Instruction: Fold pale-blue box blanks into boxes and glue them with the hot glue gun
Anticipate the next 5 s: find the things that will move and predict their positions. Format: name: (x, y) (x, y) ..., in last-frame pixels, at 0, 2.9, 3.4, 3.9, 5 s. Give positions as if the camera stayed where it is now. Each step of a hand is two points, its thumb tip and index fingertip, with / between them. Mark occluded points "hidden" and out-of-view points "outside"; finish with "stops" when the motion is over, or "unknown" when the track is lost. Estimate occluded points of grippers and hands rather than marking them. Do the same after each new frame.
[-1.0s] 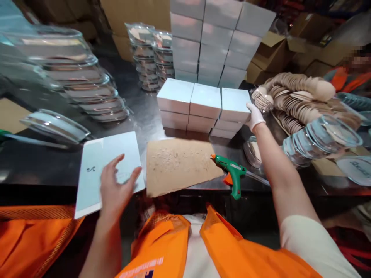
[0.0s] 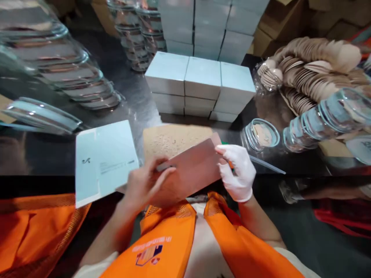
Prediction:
pale-blue box blank: (187, 170) (203, 175) (206, 171) (203, 175) (204, 180)
green hot glue gun: hidden (276, 159) (224, 177) (249, 170) (234, 149)
left hand: (170, 172)/(163, 164) (195, 172)/(191, 163) (204, 175)/(201, 168) (197, 176)/(194, 168) (193, 177)/(189, 166)
right hand: (223, 161)/(217, 150) (247, 177)/(244, 174) (214, 187)/(224, 188) (235, 183)/(237, 180) (220, 157)/(219, 152)

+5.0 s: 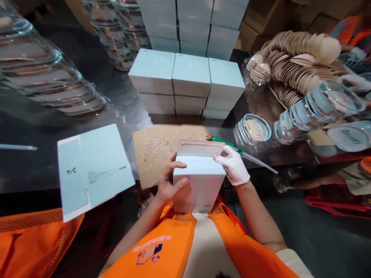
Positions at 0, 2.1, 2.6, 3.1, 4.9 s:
pale-blue box blank: (198, 179) (194, 164) (195, 157) (196, 164) (199, 172)
green hot glue gun: (227, 145) (227, 145) (227, 145) (227, 145) (216, 174)
lidded glass container: (253, 130) hidden (230, 139) (196, 165) hidden
left hand: (187, 177)/(182, 166) (193, 188)/(168, 150) (191, 185)/(179, 149) (179, 191)/(182, 175) (199, 173)/(195, 167)

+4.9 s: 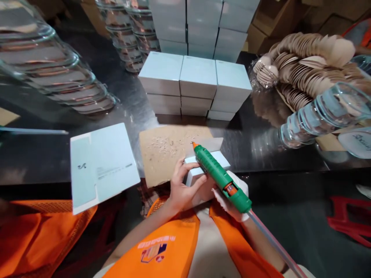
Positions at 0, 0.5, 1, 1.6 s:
pale-blue box blank: (203, 174) (202, 174) (187, 176) (201, 178)
green hot glue gun: (220, 176) (243, 167) (232, 149) (233, 145)
left hand: (203, 175)/(199, 168) (198, 174)/(194, 168) (180, 172)/(174, 165) (195, 175)/(188, 168)
right hand: (211, 187)/(221, 189) (230, 179)/(231, 181) (229, 148)/(229, 160) (214, 154)/(214, 148)

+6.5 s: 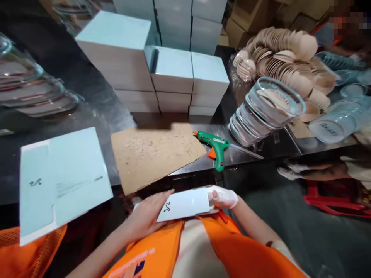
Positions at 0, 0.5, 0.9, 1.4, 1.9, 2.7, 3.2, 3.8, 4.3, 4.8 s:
pale-blue box blank: (187, 205) (194, 180) (188, 178) (167, 177) (177, 172) (183, 172) (183, 173) (180, 174) (168, 178) (180, 184)
green hot glue gun: (215, 144) (215, 144) (215, 144) (213, 142) (240, 137) (235, 165) (203, 174) (233, 161) (211, 143) (208, 142)
left hand: (168, 220)/(171, 189) (181, 202)/(167, 170) (171, 206)/(176, 187) (159, 197)/(152, 193) (168, 177)/(164, 171) (177, 176)/(173, 169) (181, 179)/(176, 172) (170, 181)/(165, 173) (152, 181)/(147, 174) (164, 181)/(161, 172)
right hand: (217, 193)/(201, 194) (196, 184)/(202, 168) unknown

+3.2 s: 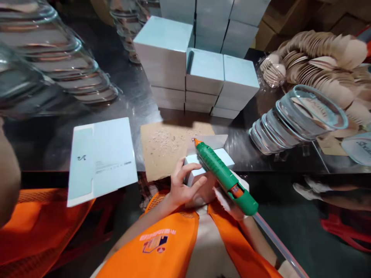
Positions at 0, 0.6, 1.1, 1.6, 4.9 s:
pale-blue box blank: (206, 171) (201, 171) (191, 174) (202, 180) (193, 160)
green hot glue gun: (224, 175) (255, 167) (231, 147) stops
left hand: (203, 176)/(199, 169) (192, 176)/(188, 169) (177, 174)/(172, 166) (188, 176)/(185, 166) (179, 183)/(173, 165)
right hand: (212, 185)/(219, 186) (241, 176)/(240, 173) (232, 149)/(234, 161) (222, 156)/(217, 151) (215, 155)/(219, 148)

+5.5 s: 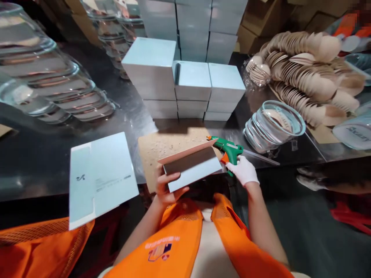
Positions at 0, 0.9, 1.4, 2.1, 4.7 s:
pale-blue box blank: (191, 166) (202, 174) (201, 174) (187, 176) (189, 60)
pale-blue box blank: (102, 178) (102, 178) (102, 178) (102, 178) (75, 176)
green hot glue gun: (228, 150) (233, 157) (237, 162) hidden (210, 141)
left hand: (187, 188)/(178, 177) (199, 174)/(194, 167) (195, 175)/(191, 168) (176, 173)/(171, 167) (59, 174)/(26, 178)

